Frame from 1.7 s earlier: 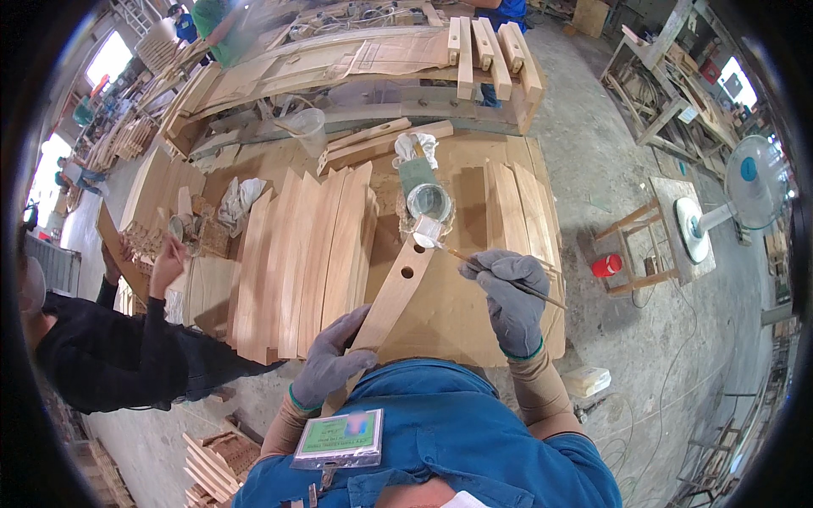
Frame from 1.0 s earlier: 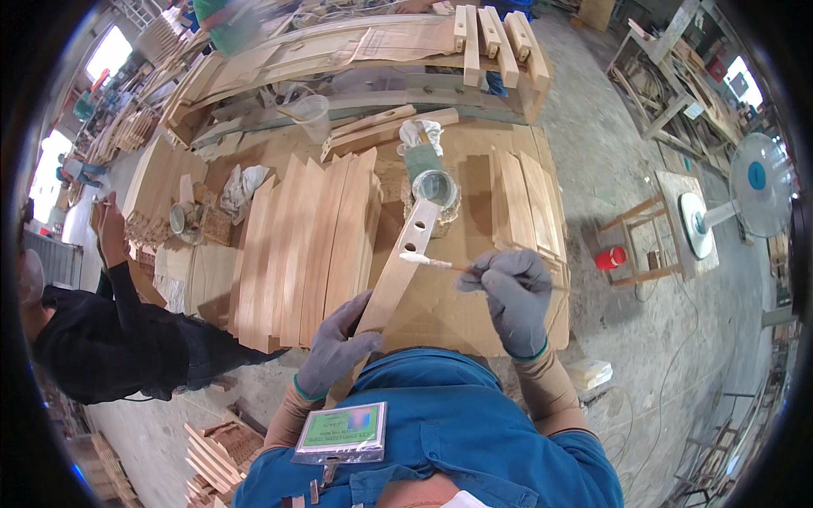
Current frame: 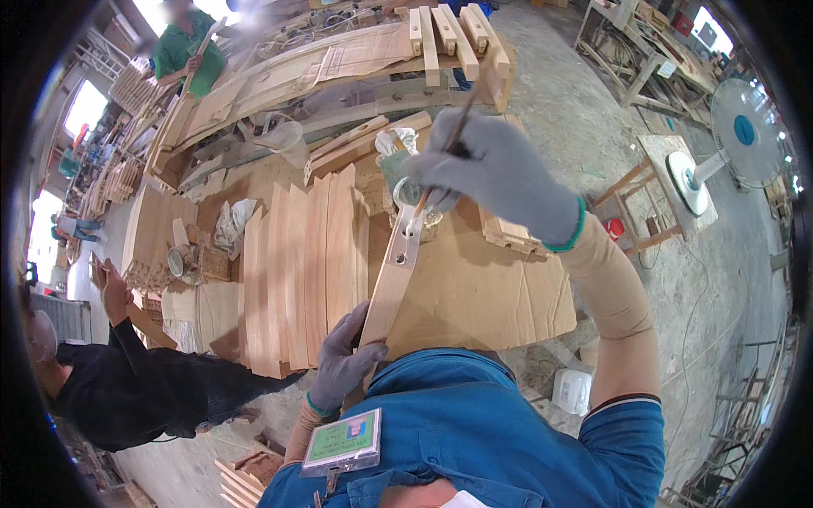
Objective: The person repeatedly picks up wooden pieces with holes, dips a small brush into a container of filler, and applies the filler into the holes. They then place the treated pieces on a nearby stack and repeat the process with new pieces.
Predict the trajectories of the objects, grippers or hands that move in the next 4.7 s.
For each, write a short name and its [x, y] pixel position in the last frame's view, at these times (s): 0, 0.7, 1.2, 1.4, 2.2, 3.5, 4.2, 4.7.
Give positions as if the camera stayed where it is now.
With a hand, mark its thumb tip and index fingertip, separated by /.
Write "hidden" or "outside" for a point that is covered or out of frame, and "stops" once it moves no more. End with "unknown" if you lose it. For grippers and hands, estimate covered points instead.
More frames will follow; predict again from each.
small thin brush: [451, 142] [448, 165] [485, 226] [487, 228] [489, 237] [496, 210] [439, 126] [417, 98]
long wooden piece with holes: [381, 311] [376, 304] [371, 305] [371, 307] [373, 308] [365, 286] [364, 72] [404, 52]
left hand: [386, 348]/[373, 303] [382, 344]/[373, 303] [375, 351]/[373, 305] [375, 352]/[372, 304] [377, 356]/[369, 304] [369, 326]/[364, 283] [336, 100]/[323, 88] [345, 218]/[342, 207]
right hand: [415, 166]/[445, 175] [426, 173]/[442, 177] [470, 220]/[479, 223] [469, 228]/[482, 224] [469, 239]/[483, 233] [472, 209]/[474, 202] [397, 184]/[392, 168] [399, 75]/[396, 85]

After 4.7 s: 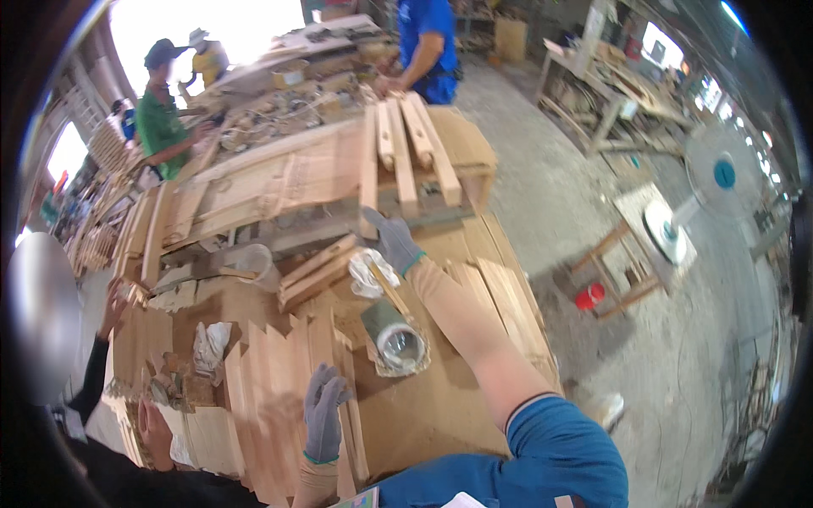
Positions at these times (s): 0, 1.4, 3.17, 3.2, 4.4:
small thin brush: [387, 231] hidden [426, 328] [426, 326] [442, 345]
long wooden piece with holes: [368, 171] [364, 188] stops
short wooden piece with holes: hidden [520, 333] [366, 463] [366, 461] [359, 438]
left hand: [330, 382]/[324, 364] [497, 425]/[477, 410] [365, 483]/[369, 468] [366, 481]/[369, 466] [358, 460]/[369, 457]
right hand: [366, 207]/[363, 215] [523, 388]/[539, 357] [408, 337]/[414, 336] [407, 339]/[413, 337] [443, 339]/[442, 340]

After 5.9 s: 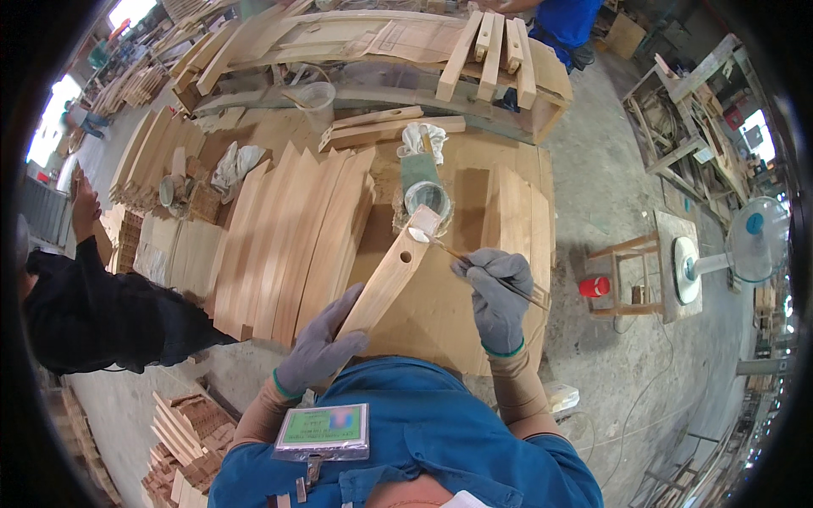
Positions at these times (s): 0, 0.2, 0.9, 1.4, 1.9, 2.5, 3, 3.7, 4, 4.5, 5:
small thin brush: [480, 269] [472, 277] [481, 199] [505, 172] [497, 179] [500, 229] [507, 268] [512, 261] [509, 215] [473, 135] [443, 32]
short wooden piece with holes: [384, 287] [383, 285] [383, 289] [384, 287] [390, 287] [370, 273] [377, 276] [382, 269] [380, 232] [434, 60] [453, 14]
left hand: [364, 340]/[359, 292] [365, 336]/[359, 292] [367, 334]/[355, 284] [365, 336]/[356, 287] [365, 339]/[358, 289] [351, 328]/[349, 280] [353, 335]/[353, 287] [358, 331]/[359, 278] [355, 291]/[358, 249] [418, 137]/[431, 110] [304, 164]/[303, 153]
right hand: [474, 275]/[488, 274] [469, 283]/[482, 282] [433, 221]/[448, 228] [468, 181]/[479, 190] [447, 197]/[468, 209] [503, 232]/[512, 235] [477, 260]/[493, 265] [482, 244]/[499, 251] [497, 227]/[500, 206] [406, 175]/[453, 125] [440, 30]/[451, 19]

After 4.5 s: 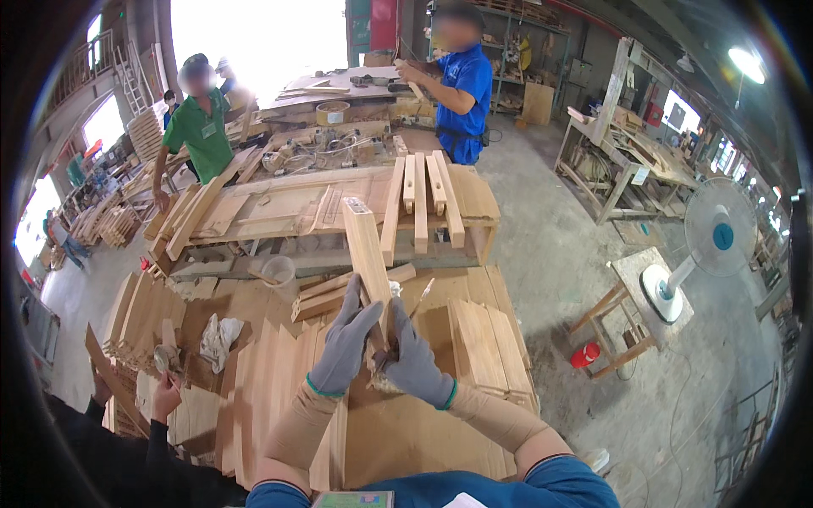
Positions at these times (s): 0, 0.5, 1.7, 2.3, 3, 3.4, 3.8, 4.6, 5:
small thin brush: [418, 302] [379, 191] hidden [348, 453] [433, 420] [452, 359] [433, 346] [444, 364] [438, 367]
short wooden piece with holes: [368, 260] [383, 174] [387, 197] stops
long wooden piece with holes: [335, 413] [335, 413] [335, 413] [335, 403] [359, 409] [341, 422] [351, 435] [359, 441] [352, 438]
left hand: [373, 321]/[378, 295] [287, 344]/[283, 331] [362, 457]/[328, 429] [348, 488]/[342, 484] [334, 376]/[366, 384] [351, 438]/[322, 415] [362, 456]/[330, 439] [362, 455]/[354, 443] [356, 458]/[349, 444]
right hand: [373, 348]/[400, 299] [376, 190]/[383, 176] [442, 428]/[439, 428] [337, 457]/[344, 434] [439, 429]/[426, 421] [441, 359]/[442, 358] [420, 351]/[424, 352] [427, 362]/[431, 363] [442, 361]/[441, 362]

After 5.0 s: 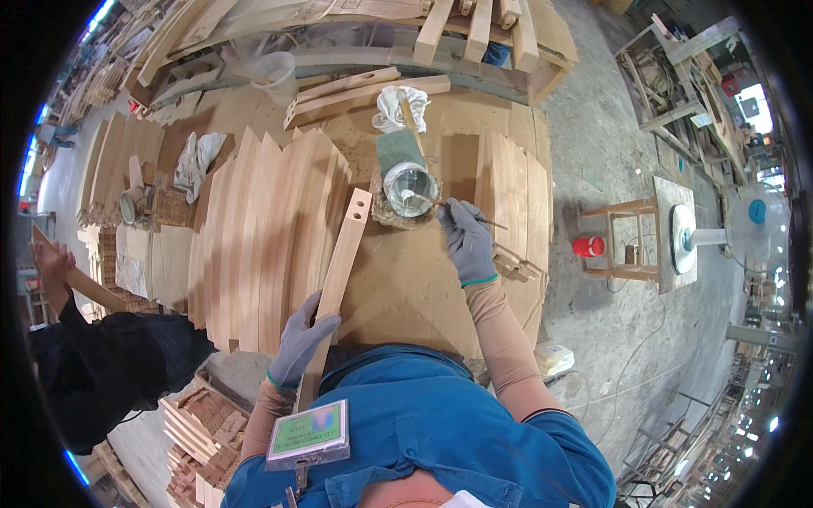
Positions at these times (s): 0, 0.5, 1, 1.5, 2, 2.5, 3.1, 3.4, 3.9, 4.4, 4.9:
small thin brush: [457, 211] [472, 205] [484, 222] [494, 248] [489, 258] [481, 241] [514, 176] [515, 161] [523, 165] [533, 244] [518, 265]
long wooden piece with holes: [334, 290] [346, 291] [363, 287] [363, 294] [369, 299] [363, 298] [368, 300] [369, 299] [370, 301] [358, 298] [362, 304]
left hand: [335, 320]/[329, 296] [348, 321]/[343, 292] [355, 338]/[352, 297] [354, 350]/[351, 301] [357, 357]/[352, 306] [351, 345]/[353, 304] [359, 353]/[355, 303] [355, 355]/[351, 305] [353, 361]/[352, 306] [345, 362]/[351, 308] [341, 367]/[352, 322]
right hand: [464, 205]/[463, 205] [474, 201]/[474, 202] [486, 217]/[489, 217] [484, 250]/[497, 246] [482, 265]/[499, 262] [503, 242]/[513, 242] [465, 194]/[476, 199] [475, 175]/[485, 182] [472, 181]/[497, 193] [524, 232]/[530, 236] [499, 257]/[517, 259]

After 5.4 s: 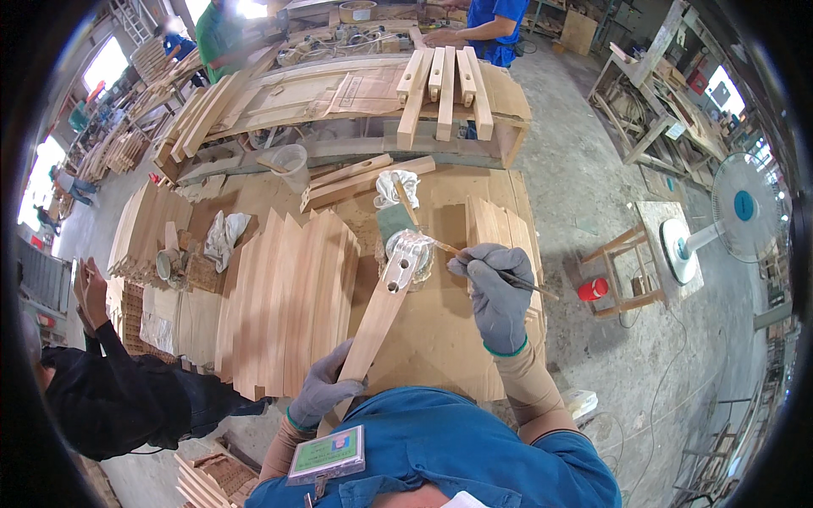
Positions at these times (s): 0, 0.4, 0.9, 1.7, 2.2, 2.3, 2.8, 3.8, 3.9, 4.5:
small thin brush: [489, 268] [490, 274] [488, 258] hidden hidden hidden [540, 281] [465, 294] [472, 282] [450, 291]
long wooden piece with holes: [372, 328] [373, 328] [372, 324] [481, 148] [521, 107] [527, 106] [516, 125] stops
short wooden piece with holes: hidden hidden hidden hidden [522, 250] [522, 250] [531, 252] [393, 250] [371, 228] [397, 235]
left hand: [357, 389]/[366, 354] [356, 388]/[366, 352] [361, 380]/[366, 336] [459, 172]/[453, 148] [372, 244]/[372, 223] [369, 252]/[370, 231] [421, 309]/[421, 293] [383, 260]/[399, 262] [366, 236]/[373, 233] [400, 255]/[388, 236]
right hand: [475, 269]/[489, 269] [470, 273]/[482, 271] [475, 256]/[478, 257] [454, 303]/[466, 279] [518, 142]/[513, 147] [518, 137]/[512, 142] [515, 275]/[543, 269] [468, 324]/[470, 292] [477, 291]/[475, 278] [440, 287]/[443, 283]

